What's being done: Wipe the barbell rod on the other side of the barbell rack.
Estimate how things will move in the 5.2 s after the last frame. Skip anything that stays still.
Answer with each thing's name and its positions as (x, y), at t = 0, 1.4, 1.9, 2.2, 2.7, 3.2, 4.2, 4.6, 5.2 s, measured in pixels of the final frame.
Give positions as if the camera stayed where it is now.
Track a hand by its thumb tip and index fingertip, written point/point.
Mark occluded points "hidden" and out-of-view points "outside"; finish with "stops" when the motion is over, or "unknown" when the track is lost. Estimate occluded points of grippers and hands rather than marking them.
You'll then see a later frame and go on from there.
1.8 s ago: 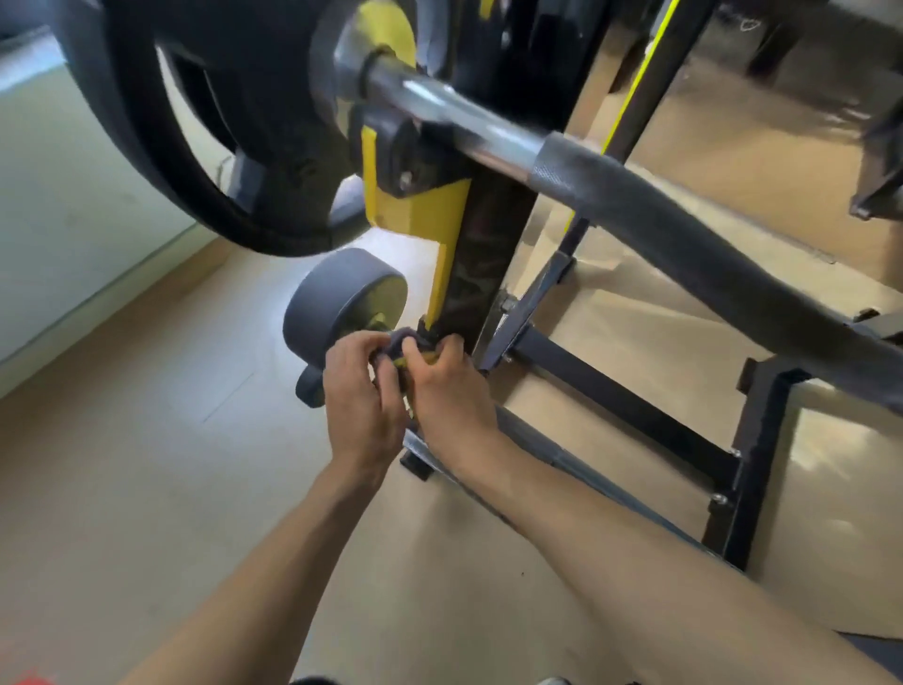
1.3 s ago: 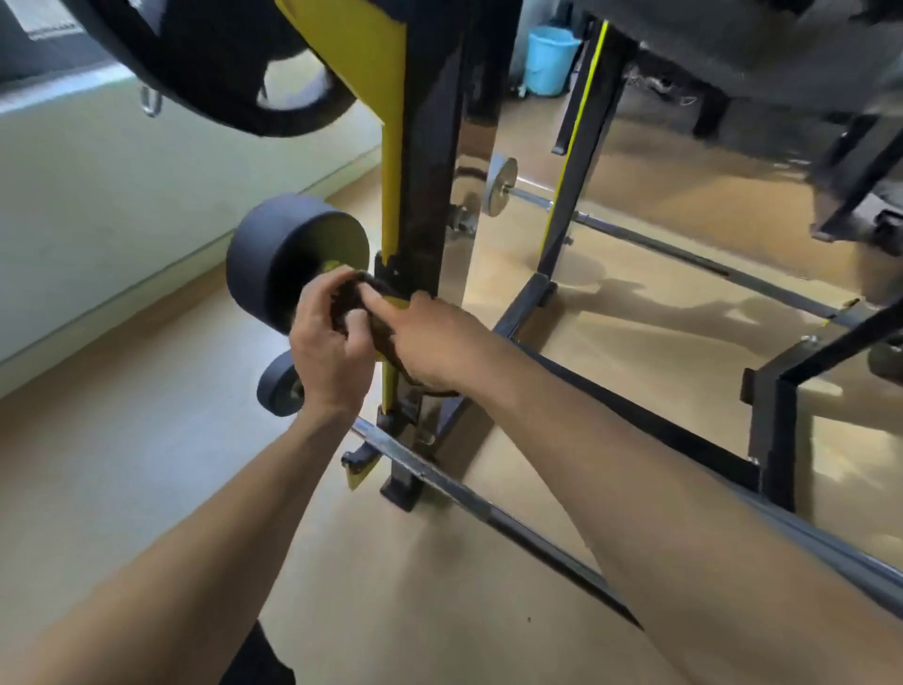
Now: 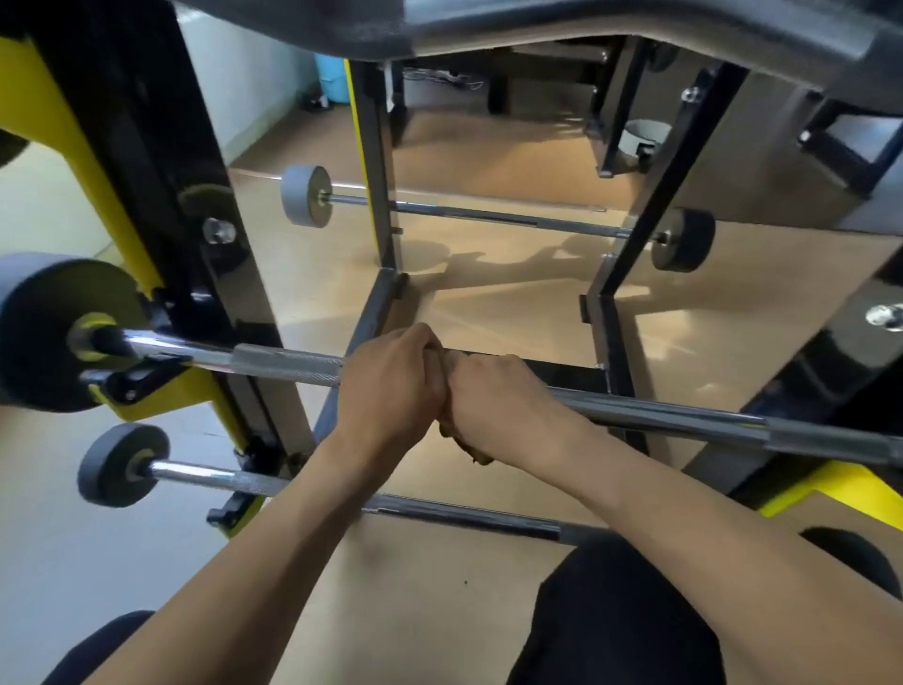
yellow and dark gray cleaning cloth: (449, 410) (887, 458) (713, 553) (693, 554) (694, 535) (652, 545) (431, 516) (340, 497) (275, 488)
left hand: (421, 343)/(432, 352) (764, 551)/(837, 506) (543, 541)/(548, 515) (533, 528)/(531, 505) (558, 533)/(533, 532) (556, 534)/(528, 534) (444, 506)/(473, 548) (341, 498)/(382, 524) (271, 491)/(298, 494)
right hand: (439, 385)/(434, 374) (819, 529)/(835, 487) (691, 588)/(695, 534) (687, 571)/(687, 531) (685, 576)/(662, 528) (634, 552)/(650, 539) (453, 526)/(452, 522) (354, 507)/(359, 504) (277, 520)/(278, 472)

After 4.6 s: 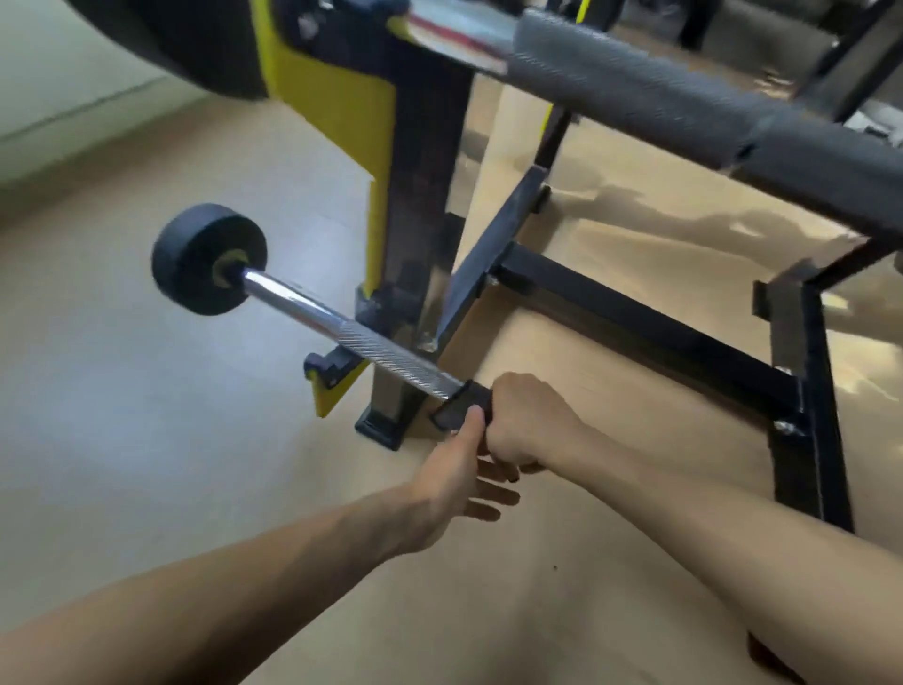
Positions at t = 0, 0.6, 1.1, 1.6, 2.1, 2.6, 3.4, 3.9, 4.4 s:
yellow and dark gray cleaning cloth: (468, 405) (386, 361) (455, 405) (405, 367) (367, 354) (362, 360) (436, 397) (351, 347) (447, 407)
left hand: (477, 406)/(514, 462) (385, 362)/(418, 380) (306, 314)/(285, 346) (320, 299)/(323, 324) (316, 297)/(319, 322) (315, 300)/(327, 326) (314, 303)/(317, 325) (319, 308)/(334, 330) (310, 314)/(324, 329)
right hand: (484, 424)/(493, 424) (381, 404)/(393, 343) (454, 410)/(456, 382) (412, 394)/(431, 377) (359, 358)/(381, 355) (354, 359)/(364, 347) (464, 427)/(457, 376) (355, 359)/(351, 338) (449, 421)/(452, 390)

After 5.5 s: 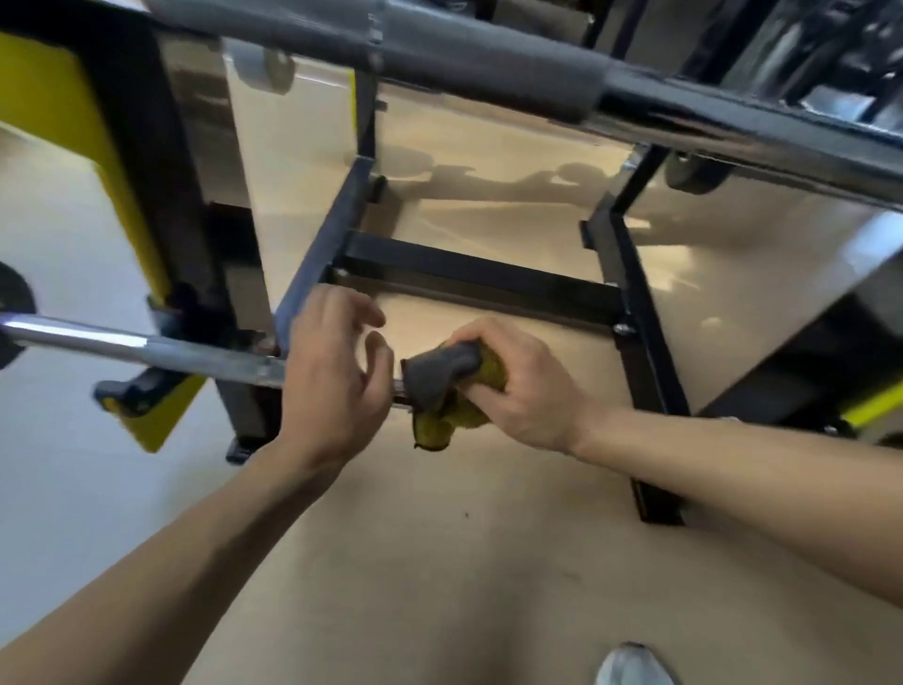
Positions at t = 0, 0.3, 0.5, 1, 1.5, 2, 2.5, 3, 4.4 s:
yellow and dark gray cleaning cloth: (449, 387) (708, 403) (678, 451) (629, 450) (724, 452) (671, 451) (628, 439) (731, 445) (754, 460)
left hand: (382, 334)/(382, 316) (568, 385)/(558, 374) (622, 397)/(595, 408) (600, 400)/(585, 421) (595, 401)/(584, 416) (602, 402)/(595, 413) (597, 403)/(586, 410) (592, 400)/(593, 415) (618, 443)/(607, 433)
right hand: (453, 380)/(449, 351) (712, 411)/(683, 395) (701, 412)/(645, 413) (598, 465)/(620, 443) (695, 459)/(722, 456) (669, 467)/(678, 440) (618, 443)/(626, 422) (716, 440)/(713, 449) (722, 474)/(752, 449)

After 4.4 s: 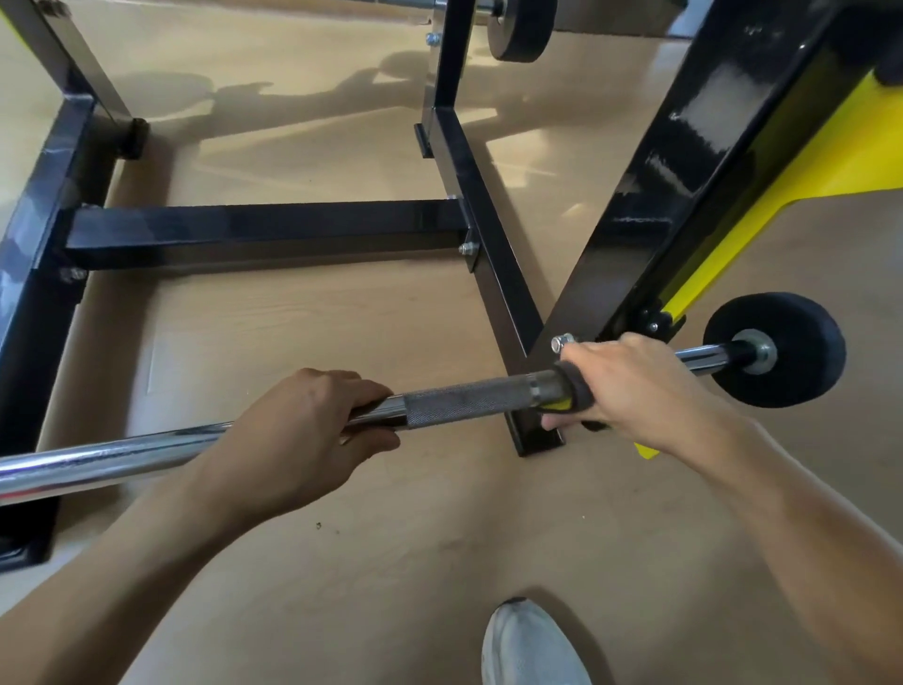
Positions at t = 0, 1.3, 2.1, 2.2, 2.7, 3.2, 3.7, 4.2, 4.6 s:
yellow and dark gray cleaning cloth: (571, 388) (581, 381) (419, 516) (364, 497) hidden hidden hidden hidden hidden
left hand: (400, 427)/(389, 417) (404, 426)/(396, 403) (366, 434)/(371, 376) (300, 423)/(303, 403) unknown
right hand: (538, 417)/(571, 373) (581, 403)/(583, 371) (349, 392)/(339, 400) (328, 409)/(335, 399) unknown

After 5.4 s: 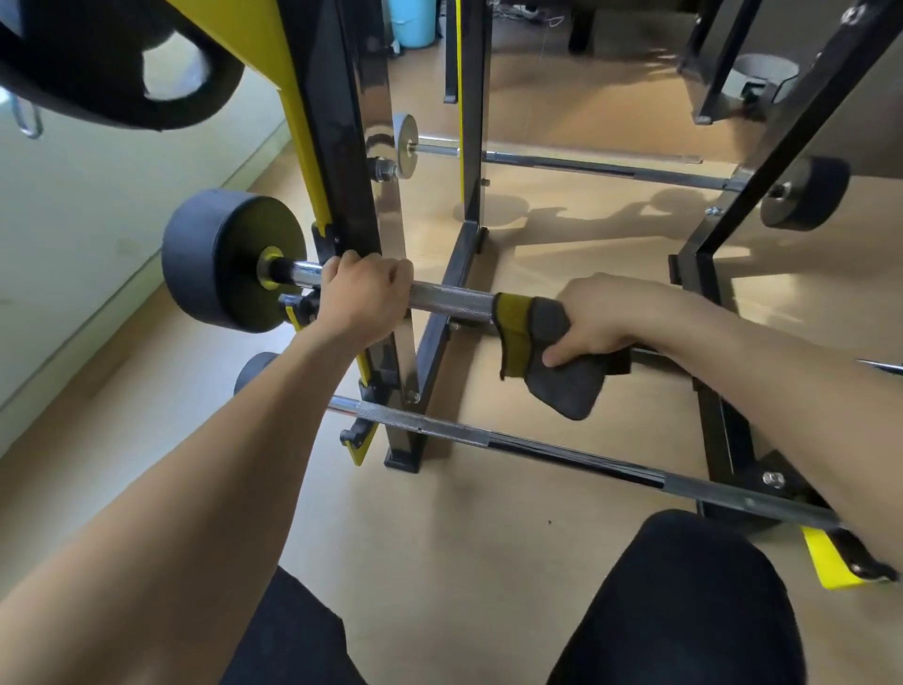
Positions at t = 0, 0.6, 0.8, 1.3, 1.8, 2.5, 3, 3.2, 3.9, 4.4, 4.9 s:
yellow and dark gray cleaning cloth: (550, 353) (491, 324) (524, 350) (532, 345) (426, 316) (448, 309) (399, 332) (568, 365) outside outside outside
left hand: (395, 262)/(395, 288) (397, 261)/(397, 290) (401, 260)/(396, 290) (398, 259)/(396, 291) (373, 236)/(406, 261) (410, 264)/(397, 303) (383, 262)/(387, 269) (398, 262)/(395, 265) (832, 332)/(794, 367) (829, 331)/(791, 374) (825, 332)/(794, 375)
right hand: (542, 364)/(564, 334) (480, 342)/(498, 315) (504, 355)/(521, 327) (519, 354)/(541, 330) (420, 322)/(436, 296) (450, 318)/(468, 300) (392, 313)/(407, 286) (550, 335)/(546, 308) (894, 423)/(891, 372) outside outside

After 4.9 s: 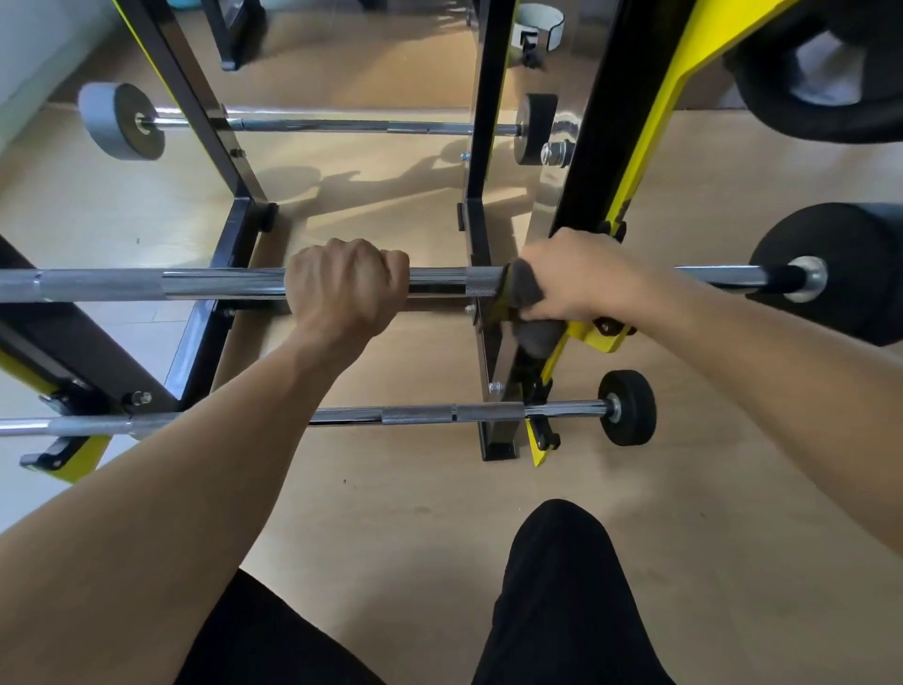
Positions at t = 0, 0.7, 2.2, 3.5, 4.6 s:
yellow and dark gray cleaning cloth: (525, 304) (526, 295) (498, 318) hidden outside
left hand: (378, 248)/(361, 293) (378, 248)/(363, 297) (381, 250)/(372, 294) outside outside
right hand: (511, 310)/(519, 283) (533, 286)/(525, 268) (463, 318)/(478, 294) unknown

